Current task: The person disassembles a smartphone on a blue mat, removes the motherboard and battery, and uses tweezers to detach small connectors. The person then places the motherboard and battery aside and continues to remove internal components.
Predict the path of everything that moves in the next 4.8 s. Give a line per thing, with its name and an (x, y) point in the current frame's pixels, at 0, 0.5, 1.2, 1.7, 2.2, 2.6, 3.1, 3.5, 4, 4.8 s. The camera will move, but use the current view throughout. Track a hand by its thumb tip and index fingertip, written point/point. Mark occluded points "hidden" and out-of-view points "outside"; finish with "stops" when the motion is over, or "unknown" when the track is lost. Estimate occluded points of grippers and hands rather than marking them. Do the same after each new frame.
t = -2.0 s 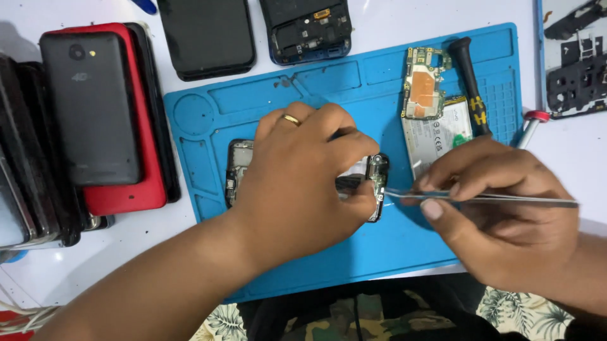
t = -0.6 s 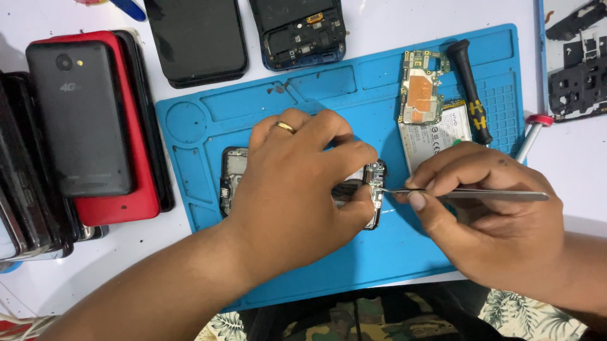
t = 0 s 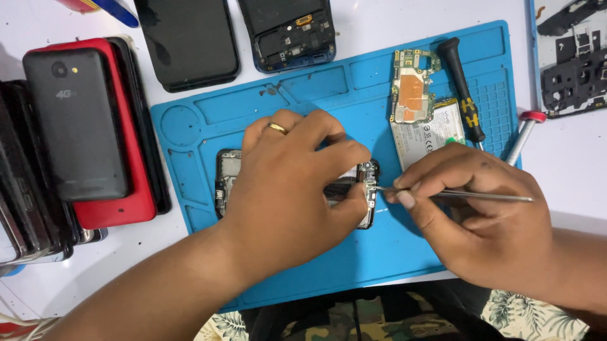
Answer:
metal tweezers: (455, 193) (456, 193) (456, 195) (454, 195) (455, 194) (456, 193) (464, 189) (467, 189) (466, 188) (557, 195)
left hand: (358, 186)/(361, 171) (360, 185)/(362, 169) (361, 187)/(363, 169) (361, 186)/(363, 168) (360, 185)/(361, 171) (358, 186)/(359, 179) (362, 186)/(361, 176) (356, 178)/(364, 172) (357, 171)/(363, 175) (348, 175)/(364, 164)
right hand: (411, 200)/(419, 190) (410, 202)/(419, 190) (412, 204)/(420, 189) (408, 204)/(420, 192) (409, 203)/(418, 189) (410, 203)/(418, 188) (417, 203)/(427, 185) (418, 199)/(433, 185) (417, 195)/(433, 187) (484, 185)/(454, 169)

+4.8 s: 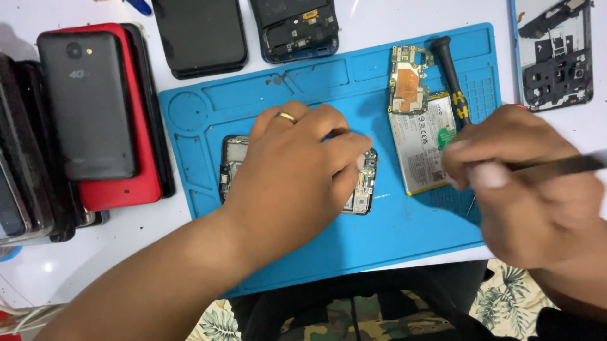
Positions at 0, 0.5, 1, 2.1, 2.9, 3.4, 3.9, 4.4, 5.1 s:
opened smartphone chassis: (299, 175) (299, 176) (298, 177) (300, 175) (301, 177) (333, 210) (333, 218) (333, 221) (344, 217)
metal tweezers: (541, 171) (395, 198) (381, 201) (514, 152) (543, 141) (418, 172) (414, 174) (410, 158) (482, 143)
left hand: (350, 160)/(365, 150) (345, 169)/(337, 167) (345, 171)/(339, 168) (340, 212)/(351, 171) (329, 215)/(340, 173) (338, 192)/(336, 160) (324, 189)/(324, 178) (317, 184)/(347, 171) (306, 194)/(341, 163)
right hand: (476, 165)/(448, 152) (392, 186)/(373, 163) (388, 182)/(369, 167) (478, 137)/(455, 121) (485, 119)/(477, 105) (408, 196)/(355, 164) (404, 193)/(354, 158) (400, 176)/(358, 164) (468, 159)/(407, 135)

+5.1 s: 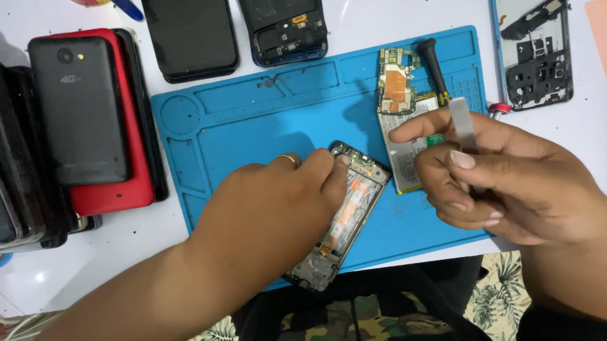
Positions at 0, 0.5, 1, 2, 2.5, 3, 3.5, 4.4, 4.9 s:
opened smartphone chassis: (337, 217) (332, 220) (327, 219) (348, 221) (349, 227) stops
metal tweezers: (466, 142) (495, 124) (525, 106) (442, 147) outside outside outside (427, 107) (398, 127)
black speaker module: (533, 21) (533, 21) (533, 21) (533, 21) (533, 21) (533, 21) (540, 14) (360, 134) (340, 160)
left hand: (299, 195)/(333, 164) (308, 166)/(331, 168) (306, 149)/(334, 146) (291, 159)/(316, 154) (322, 161)/(327, 161) (321, 162)/(328, 158) (324, 158)/(335, 156) (337, 140)/(330, 140) (300, 150)/(326, 154)
right hand: (453, 159)/(395, 136) outside/(535, 51) (479, 130)/(457, 109) (419, 169)/(400, 159) outside (589, 2)/outside (558, 11)/outside (402, 136)/(385, 115) (372, 160)/(375, 154)

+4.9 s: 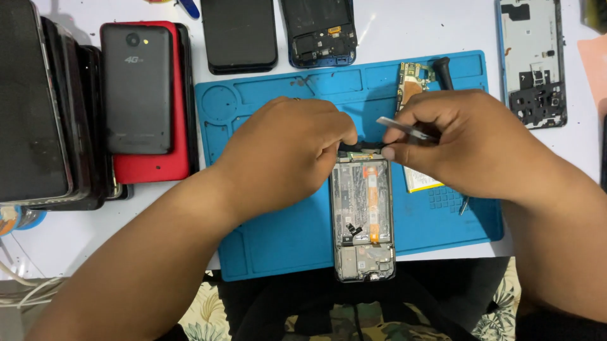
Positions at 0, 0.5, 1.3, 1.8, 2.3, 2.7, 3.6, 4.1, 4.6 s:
metal tweezers: (410, 131) (397, 136) (384, 140) (397, 139) (532, 33) (509, 40) (494, 62) stops
black speaker module: (361, 148) (354, 151) (352, 152) (355, 154) (375, 152) (377, 152) (374, 151) (367, 151) (367, 152)
phone back housing: (532, 62) (532, 62) (532, 62) (532, 62) (532, 62) (532, 62) (526, 65) (547, 51) (415, 98)
black and yellow screwdriver: (444, 74) (444, 74) (444, 74) (444, 74) (444, 74) (475, 69) (582, 36) (596, 13) (440, 72)
left hand: (325, 139)/(347, 145) (337, 154)/(346, 143) (336, 149)/(323, 164) (337, 150)/(344, 160) (343, 159)/(355, 160) (340, 161)/(356, 154) (336, 161)/(349, 158) (323, 148)/(339, 159) (324, 150)/(333, 161)
right hand: (386, 156)/(390, 150) (377, 150)/(375, 149) (370, 157)/(367, 149) (376, 156)/(370, 152) (469, 63)/(476, 25) (439, 81)/(461, 87) (489, 69)/(557, 88) (525, 46)/(577, 51) (382, 109)/(450, 99)

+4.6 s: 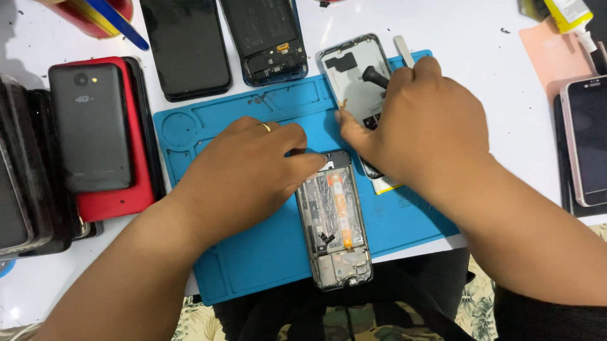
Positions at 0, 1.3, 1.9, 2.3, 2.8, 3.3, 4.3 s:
phone back housing: (368, 104) (368, 97) (368, 97) (368, 97) (368, 97) (370, 100) (466, 46)
black and yellow screwdriver: (379, 81) (403, 122) (388, 215) (375, 213) (385, 170) (419, 77) (514, 20)
tiny dark metal part: hidden hidden hidden hidden (325, 169) (309, 145) hidden
left hand: (291, 163)/(300, 172) (308, 171)/(309, 164) (304, 163)/(292, 178) (319, 221)/(304, 239) (322, 171)/(340, 165) (304, 140)/(325, 126) (295, 118)/(311, 125)
right hand: (343, 116)/(407, 99) (407, 143)/(408, 136) (388, 216)/(395, 222) (393, 206)/(410, 210) (361, 182)/(354, 179) (393, 87)/(405, 69) (515, 28)/(504, 14)

